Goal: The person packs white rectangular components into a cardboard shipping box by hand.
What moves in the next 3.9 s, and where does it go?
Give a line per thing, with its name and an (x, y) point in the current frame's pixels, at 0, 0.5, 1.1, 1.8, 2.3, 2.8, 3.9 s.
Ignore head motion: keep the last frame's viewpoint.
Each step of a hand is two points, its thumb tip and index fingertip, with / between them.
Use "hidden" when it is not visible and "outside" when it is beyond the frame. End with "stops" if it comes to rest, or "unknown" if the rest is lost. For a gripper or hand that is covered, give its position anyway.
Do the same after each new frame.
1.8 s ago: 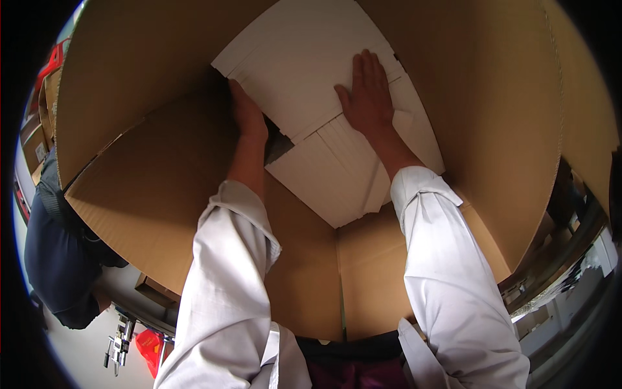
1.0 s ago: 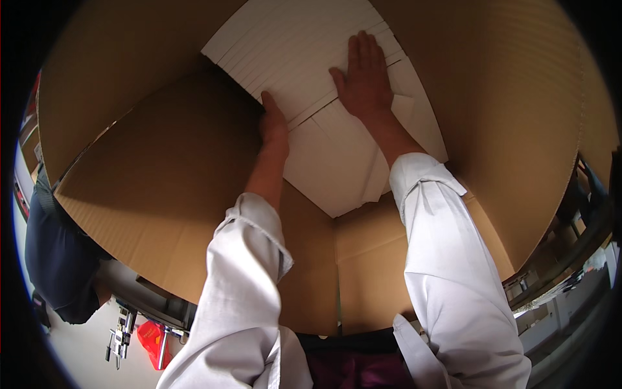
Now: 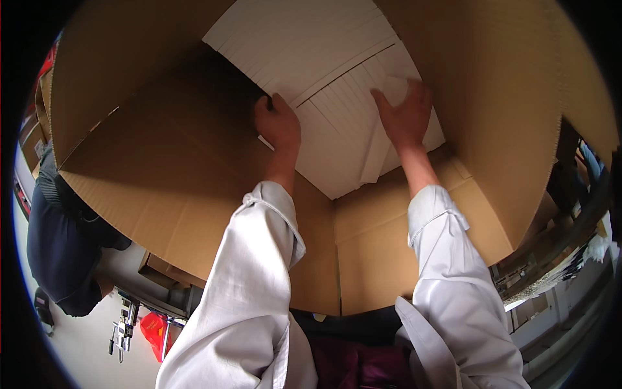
slim white box: (381, 136) (385, 132) (355, 163) (373, 201) (442, 273) (545, 350) hidden
left hand: (278, 92)/(270, 97) (341, 133)/(332, 132) (362, 155)/(355, 155) (351, 163)/(350, 167) (410, 224)/(391, 220) (566, 275)/(604, 243) (586, 215)/(602, 195)
right hand: (375, 93)/(409, 80) (370, 138)/(392, 133) (360, 165)/(374, 145) (348, 208)/(365, 192) (384, 256)/(407, 226) (491, 307)/(506, 288) unknown

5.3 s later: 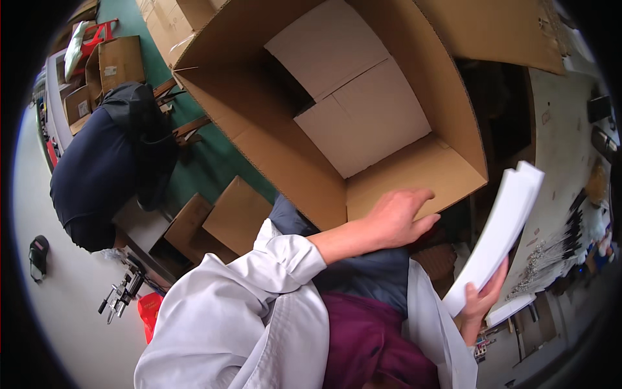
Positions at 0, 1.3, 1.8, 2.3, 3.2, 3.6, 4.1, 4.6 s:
stack of slim white boxes: (498, 233) (349, 119) (333, 126) (395, 94) (403, 103) (400, 102) (383, 106) (357, 115)
left hand: (434, 217)/(430, 194) (323, 87)/(307, 93) (321, 98)/(302, 90) (387, 71)/(371, 56) (395, 70)/(386, 53) (393, 71)/(385, 54) (372, 80)/(360, 65) (346, 87)/(331, 77)
right hand: (475, 279)/(507, 249) (371, 156)/(380, 127) (354, 158)/(361, 130) (404, 131)/(420, 108) (406, 122)/(422, 104) (406, 124)/(421, 105) (390, 131)/(402, 110) (370, 142)/(375, 121)

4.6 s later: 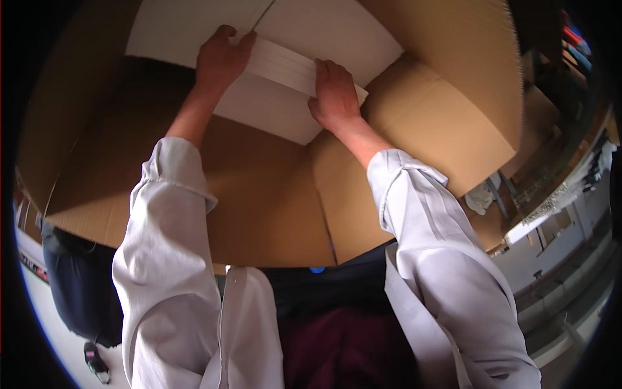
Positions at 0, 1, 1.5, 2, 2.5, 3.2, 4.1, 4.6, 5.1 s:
stack of slim white boxes: (287, 68) (256, 123) (260, 123) (264, 119) (266, 119) (266, 121) (276, 133) stops
left hand: (253, 36)/(232, 31) (224, 97)/(212, 97) (227, 98)/(212, 97) (229, 96)/(215, 99) (227, 111)/(224, 109) (231, 108)/(216, 99) (310, 216)/(297, 201) (319, 216)/(305, 202) (329, 214)/(316, 207)
right hand: (321, 92)/(318, 62) (281, 145)/(289, 119) (288, 145)/(302, 121) (295, 145)/(306, 124) (298, 143)/(311, 119) (296, 141)/(307, 114) (564, 147)/(557, 151) (559, 132)/(556, 137) (555, 138)/(554, 145)

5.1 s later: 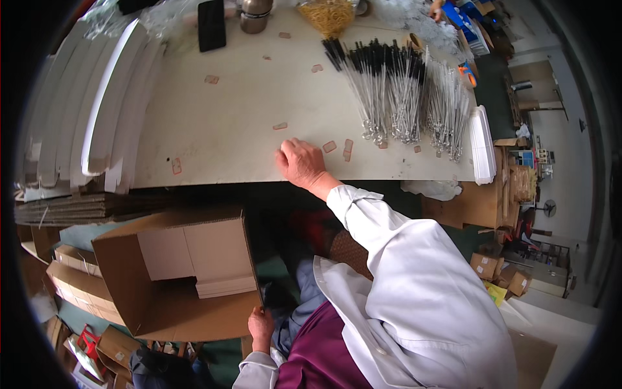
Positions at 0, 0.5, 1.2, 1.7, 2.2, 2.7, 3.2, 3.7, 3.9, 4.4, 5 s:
bundle of flat white carton blanks: (49, 112) (49, 112) (49, 112) (49, 112) (49, 112) (54, 92) (55, 90) (59, 83) (58, 83) hidden (189, 69)
left hand: (268, 309)/(263, 309) (260, 291)/(256, 295) (257, 272)/(256, 277) (223, 214)/(216, 212) (61, 129)/(55, 130) (48, 115)/(34, 133) (53, 104)/(43, 121) (56, 104)/(46, 112) (55, 101)/(46, 107) unknown
right hand: (281, 151)/(289, 151) (280, 146)/(287, 148) (284, 160)/(292, 162) (286, 159)/(295, 161) (232, 110)/(237, 110) (235, 112)/(242, 111) (236, 114)/(243, 113) (236, 115)/(244, 114) (236, 114)/(244, 113) (236, 114)/(243, 112) (230, 102)/(239, 108)

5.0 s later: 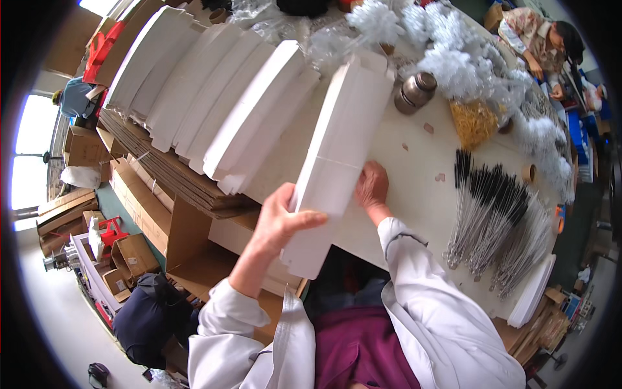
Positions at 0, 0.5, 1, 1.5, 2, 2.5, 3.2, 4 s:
bundle of flat white carton blanks: (335, 160) (395, 211) (403, 215) (407, 215) (408, 211) (384, 196) (358, 216) (374, 198)
left hand: (323, 217)/(310, 194) (389, 249)/(373, 234) (396, 242)/(391, 235) (393, 237)/(386, 235) (399, 231)/(386, 228) (397, 219)/(382, 201) (323, 188)/(354, 185) (376, 197)/(373, 188)
right hand: (356, 166)/(361, 174) (416, 211)/(390, 203) (404, 231)/(396, 223) (408, 231)/(398, 223) (411, 230)/(400, 220) (382, 244)/(405, 219) (385, 238)/(372, 237) (382, 245)/(387, 221)

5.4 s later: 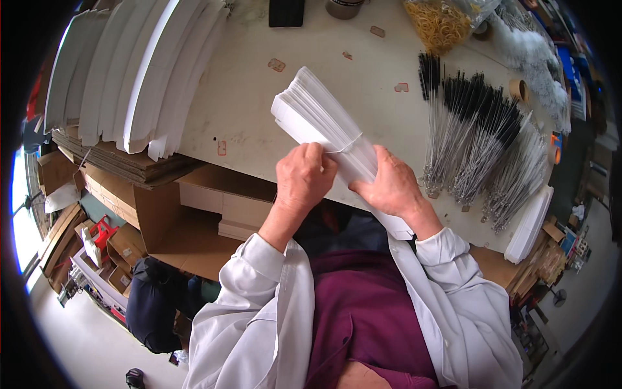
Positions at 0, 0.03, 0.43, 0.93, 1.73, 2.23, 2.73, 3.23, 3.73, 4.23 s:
bundle of flat white carton blanks: (345, 154) (345, 155) (347, 165) (351, 185) (369, 164) (372, 145) (362, 145) (397, 155) (469, 219) (492, 261)
thin white band: (345, 146) (345, 146) (313, 124) (288, 113) hidden hidden hidden hidden hidden hidden
left hand: (321, 154)/(319, 155) (317, 152)/(315, 153) (278, 126)/(272, 128) (271, 106)/(266, 104) (268, 111)/(270, 114) (236, 20)/(240, 25) (270, 93)/(257, 79) (277, 113)/(267, 95) (278, 106)/(267, 89) (297, 118)/(282, 100)
right hand: (358, 182)/(375, 156) (359, 183)/(376, 158) (367, 197)/(380, 167) (379, 219)/(386, 179) (389, 204)/(405, 169) (380, 181)/(403, 153) (369, 179)/(389, 155) (394, 189)/(420, 171) (448, 247)/(469, 242) (481, 267)/(492, 274)

